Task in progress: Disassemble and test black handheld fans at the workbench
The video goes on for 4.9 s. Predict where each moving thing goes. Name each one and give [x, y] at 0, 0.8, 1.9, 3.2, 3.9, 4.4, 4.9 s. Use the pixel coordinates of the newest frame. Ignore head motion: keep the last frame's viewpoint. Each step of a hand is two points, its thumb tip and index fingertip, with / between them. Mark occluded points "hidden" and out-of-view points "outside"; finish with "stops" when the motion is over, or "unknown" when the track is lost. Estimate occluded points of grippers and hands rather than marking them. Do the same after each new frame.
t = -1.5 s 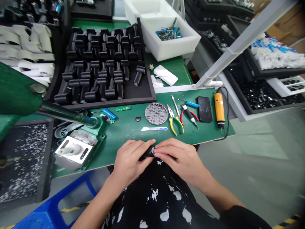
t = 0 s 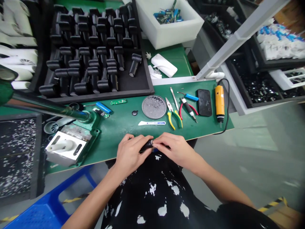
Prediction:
right hand: [156, 146]/[153, 147] [159, 151]/[158, 152] [160, 149]/[159, 151] [159, 148]/[158, 150] [158, 145]/[153, 141] [157, 145]/[153, 143] [161, 142]/[159, 145]

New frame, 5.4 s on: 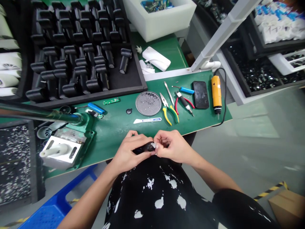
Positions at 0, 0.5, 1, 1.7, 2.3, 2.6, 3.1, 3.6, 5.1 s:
black handheld fan: [145, 148] [143, 146] [142, 146] [140, 152] [135, 146] [125, 152] [115, 153] [105, 155] [123, 160]
small silver sticker: [153, 146] [151, 144] [149, 141] [149, 146] [168, 131] [165, 127] outside hidden hidden
left hand: [154, 150]/[154, 147] [149, 146]/[154, 136] [147, 145]/[150, 137] [153, 157]/[148, 142] [147, 151]/[143, 136] [131, 152]/[139, 148] [137, 87]/[136, 77] [114, 128]/[123, 130] [136, 173]/[130, 146]
right hand: [157, 149]/[158, 148] [151, 145]/[151, 143] [152, 142]/[150, 143] [153, 140]/[152, 144] [169, 127]/[166, 132] [169, 123]/[167, 126] [191, 5]/[181, 12] unknown

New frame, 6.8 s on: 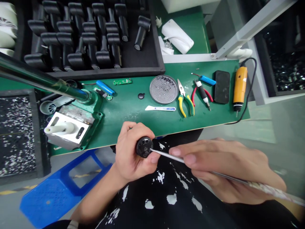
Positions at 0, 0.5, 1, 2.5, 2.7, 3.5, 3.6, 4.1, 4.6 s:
black handheld fan: [144, 147] [148, 149] [152, 149] [152, 149] [152, 151] [155, 154] [155, 156] [155, 156] [156, 159]
metal tweezers: [222, 175] [222, 169] [228, 172] hidden [208, 175] [209, 160] [205, 157] [190, 152] [231, 163]
left hand: [161, 155]/[157, 139] [169, 160]/[160, 143] [173, 160]/[162, 143] [172, 163]/[161, 142] [172, 165]/[160, 144] [179, 166]/[164, 147] [178, 165]/[165, 149] [179, 160]/[167, 151] [183, 166]/[168, 155]
right hand: [188, 169]/[184, 167] [192, 176]/[184, 168] [194, 169]/[186, 172] unknown

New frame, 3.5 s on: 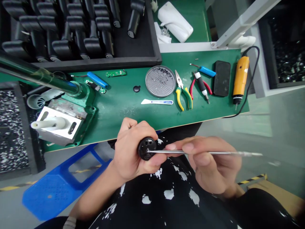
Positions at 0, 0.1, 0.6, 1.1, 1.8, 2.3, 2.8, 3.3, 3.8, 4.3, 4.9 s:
black handheld fan: [147, 148] [148, 150] [148, 150] [149, 153] [158, 148] [162, 150] [158, 149] [160, 147] [161, 146] [161, 142] [158, 149]
metal tweezers: [205, 153] [200, 150] [185, 145] [228, 155] [177, 176] [172, 165] [176, 161] [170, 151] [176, 143] [178, 135] [176, 174]
left hand: [172, 160]/[157, 141] [172, 159]/[158, 142] [172, 153]/[160, 144] [177, 160]/[162, 149] [159, 142]/[159, 146] [160, 149]/[158, 153] [161, 147]/[157, 151] [164, 147]/[157, 150] [163, 147]/[159, 148] [166, 140]/[160, 145] [165, 140]/[162, 145]
right hand: [193, 156]/[184, 149] [192, 154]/[186, 148] [185, 148]/[180, 143] [234, 157]/[211, 153] [176, 152]/[167, 149] [170, 154]/[173, 157] [170, 153]/[165, 148] [170, 149]/[165, 145] [172, 144]/[167, 143] [169, 140]/[167, 139] [168, 160]/[163, 154]

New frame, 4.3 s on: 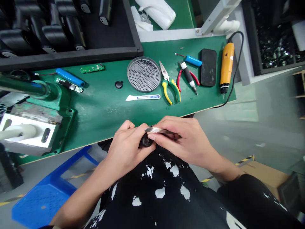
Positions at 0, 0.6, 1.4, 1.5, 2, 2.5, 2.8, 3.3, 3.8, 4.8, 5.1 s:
black handheld fan: [146, 141] [141, 149] [148, 147] [146, 149] [148, 145] [147, 145] [149, 144] [152, 147] [153, 148] [145, 146] [141, 145]
metal tweezers: [162, 132] [158, 175] [155, 162] [161, 169] [162, 168] [155, 160] [154, 155] [159, 161] [166, 154] [169, 144] [171, 151]
left hand: [153, 138]/[146, 144] [149, 138]/[146, 144] [155, 141]/[150, 143] [154, 140]/[150, 145] [154, 134]/[148, 141] [149, 138]/[148, 140] [150, 139]/[148, 142] [147, 140]/[146, 148] [149, 139]/[147, 151] [152, 136]/[150, 143] [149, 133]/[145, 141]
right hand: [152, 138]/[151, 137] [152, 160]/[144, 155] [158, 153]/[151, 157] [156, 156]/[150, 157] [159, 152]/[151, 154] [160, 149]/[152, 144] [159, 150]/[154, 145] [159, 146]/[160, 151] [163, 146]/[161, 150] [164, 143]/[160, 143] [162, 147]/[155, 145]

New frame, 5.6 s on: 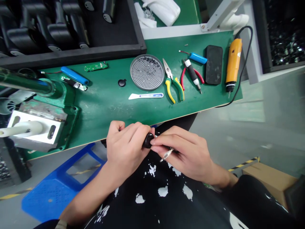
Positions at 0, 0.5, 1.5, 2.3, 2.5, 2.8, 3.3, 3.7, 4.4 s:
black handheld fan: [148, 141] [150, 136] [154, 136] [147, 140] [148, 143] [148, 142] [150, 146] [153, 149] [152, 153]
metal tweezers: [168, 153] [170, 139] [162, 130] [159, 153] [158, 161] [156, 157] [153, 161] [156, 151] [160, 161]
left hand: [151, 131]/[147, 139] [153, 127]/[148, 135] [150, 130]/[151, 134] [154, 144]/[147, 146] [153, 148]/[148, 149] [153, 147]/[151, 150] [155, 151]/[153, 154] [157, 154]/[155, 155] [158, 160]/[149, 158]
right hand: [156, 150]/[152, 145] [157, 143]/[155, 138] [161, 137]/[164, 139] [160, 143]/[152, 140] [164, 145]/[154, 142] [163, 144]/[154, 141] [161, 148]/[163, 149] [163, 144]/[160, 146] [164, 150]/[158, 150]

